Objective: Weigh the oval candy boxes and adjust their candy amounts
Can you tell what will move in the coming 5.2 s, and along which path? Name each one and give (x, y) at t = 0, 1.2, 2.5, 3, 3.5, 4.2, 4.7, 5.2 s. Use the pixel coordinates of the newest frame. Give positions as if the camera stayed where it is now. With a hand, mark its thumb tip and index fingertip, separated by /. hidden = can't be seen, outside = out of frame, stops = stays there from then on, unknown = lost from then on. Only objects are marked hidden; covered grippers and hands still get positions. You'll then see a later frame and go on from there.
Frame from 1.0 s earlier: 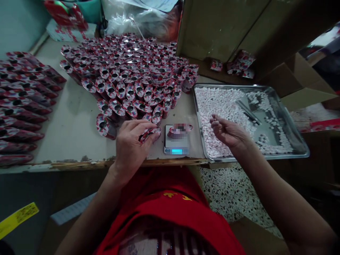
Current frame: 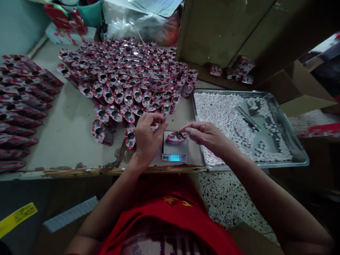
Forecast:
red oval candy box: (177, 137) (177, 137) (20, 43) (11, 53) hidden hidden hidden hidden
red oval candy box: (166, 108) (166, 108) (166, 108) (166, 108) (166, 108) (173, 140) (181, 139) (181, 139)
left hand: (166, 123)/(163, 122) (158, 140)/(157, 137) unknown
right hand: (184, 129)/(180, 134) (205, 127)/(204, 126) (21, 45)/(14, 40) (31, 46)/(34, 50) (175, 116)/(168, 114) (183, 140)/(180, 141) (208, 135)/(208, 132) (215, 139)/(215, 128)

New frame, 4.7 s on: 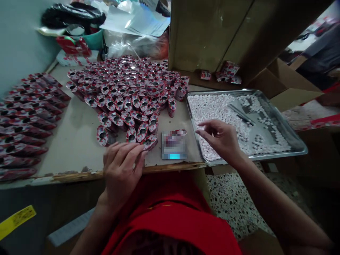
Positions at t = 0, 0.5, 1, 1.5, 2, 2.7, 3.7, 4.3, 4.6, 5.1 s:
red oval candy box: (176, 135) (176, 135) (185, 133) (220, 120) (204, 118) (200, 118) (175, 137) (175, 137) (175, 137) (179, 138)
handful of small pale pink candies: hidden hidden hidden hidden (219, 126) (210, 132) (200, 126) (197, 121) hidden hidden
left hand: (141, 155)/(141, 149) (156, 146)/(150, 135) (180, 134)/(182, 129) (213, 125)/(216, 126) (197, 120)/(202, 117) (198, 125)/(192, 118) (141, 133)/(137, 124) (159, 139)/(159, 125) (164, 142)/(164, 129) (181, 147)/(183, 127)
right hand: (200, 129)/(201, 127) (211, 136)/(210, 126) (215, 126)/(215, 124) (218, 123)/(221, 120) (229, 116)/(221, 117) (215, 129)/(214, 123) (198, 124)/(196, 120) (193, 119)/(194, 123) (179, 128)/(179, 133) (212, 118)/(208, 121)

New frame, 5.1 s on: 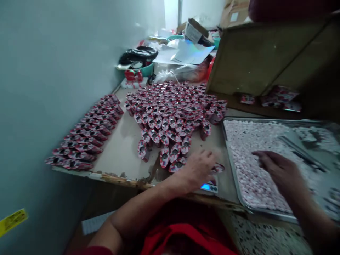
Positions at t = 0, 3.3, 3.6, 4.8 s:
red oval candy box: hidden (177, 126) (213, 163) (209, 169)
left hand: (216, 178)/(221, 157) (179, 126)/(192, 123) (210, 161)/(219, 164) (200, 156)/(208, 149)
right hand: (261, 153)/(253, 154) (259, 170)/(269, 160) (254, 176)/(261, 162) (273, 167)/(277, 162)

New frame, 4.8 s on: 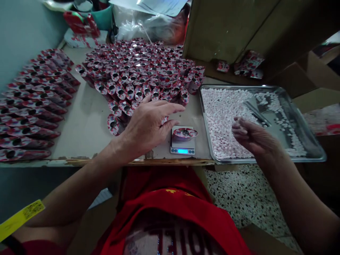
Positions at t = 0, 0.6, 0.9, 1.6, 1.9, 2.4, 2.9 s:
red oval candy box: (184, 134) (184, 134) (197, 130) (258, 109) (233, 109) (188, 131) (185, 130)
handful of small pale pink candies: hidden hidden hidden hidden (228, 125) (242, 125) hidden
left hand: (176, 120)/(183, 111) (177, 138)/(179, 128) (191, 132)/(196, 127) (236, 116)/(243, 117) (221, 114)/(221, 106) (182, 139)/(185, 123) (153, 115)/(151, 104)
right hand: (237, 123)/(240, 120) (209, 119)/(210, 117) (227, 121)/(229, 117) (229, 117)/(235, 115) (231, 120)/(235, 117) (245, 121)/(243, 120) (238, 116)/(237, 116)

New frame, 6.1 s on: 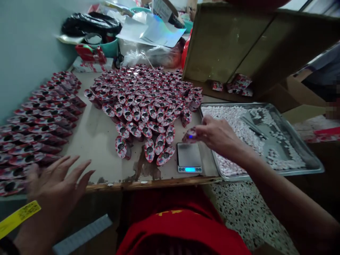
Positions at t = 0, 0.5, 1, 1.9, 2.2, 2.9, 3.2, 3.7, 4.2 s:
red oval candy box: (191, 136) (192, 149) (192, 149) (228, 138) (233, 138) (197, 147) (195, 153) stops
left hand: (96, 172)/(97, 156) (123, 176)/(131, 162) (166, 161)/(172, 151) (225, 143)/(230, 145) (231, 139)/(234, 141) (192, 150)/(196, 141) (188, 153)/(188, 140) (155, 150)/(158, 146) (175, 155)/(180, 151)
right hand: (194, 131)/(194, 135) (227, 151)/(227, 144) (230, 145)/(230, 146) (232, 131)/(226, 132) (229, 134)/(230, 131) (254, 133)/(241, 135) (253, 139)/(239, 139) (226, 156)/(226, 152) (228, 152)/(228, 151)

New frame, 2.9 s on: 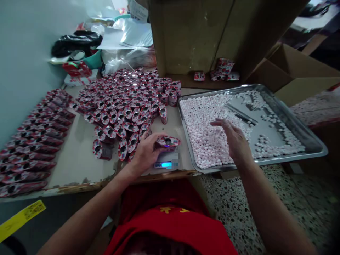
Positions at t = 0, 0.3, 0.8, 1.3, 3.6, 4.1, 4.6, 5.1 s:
red oval candy box: (168, 143) (162, 149) (159, 149) (159, 149) hidden hidden hidden hidden
red oval candy box: (76, 106) (76, 106) (76, 106) (76, 106) (76, 106) (74, 107) (122, 132) (164, 148)
left hand: (163, 146)/(166, 137) (156, 149)/(154, 136) (110, 150)/(110, 146) (124, 153)/(127, 148) (61, 108)/(69, 104) (69, 105)/(68, 106) (135, 140)/(130, 141) (149, 152)/(147, 147)
right hand: (222, 121)/(213, 125) (220, 128)/(213, 130) (202, 149)/(205, 145) (205, 144)/(207, 143) unknown

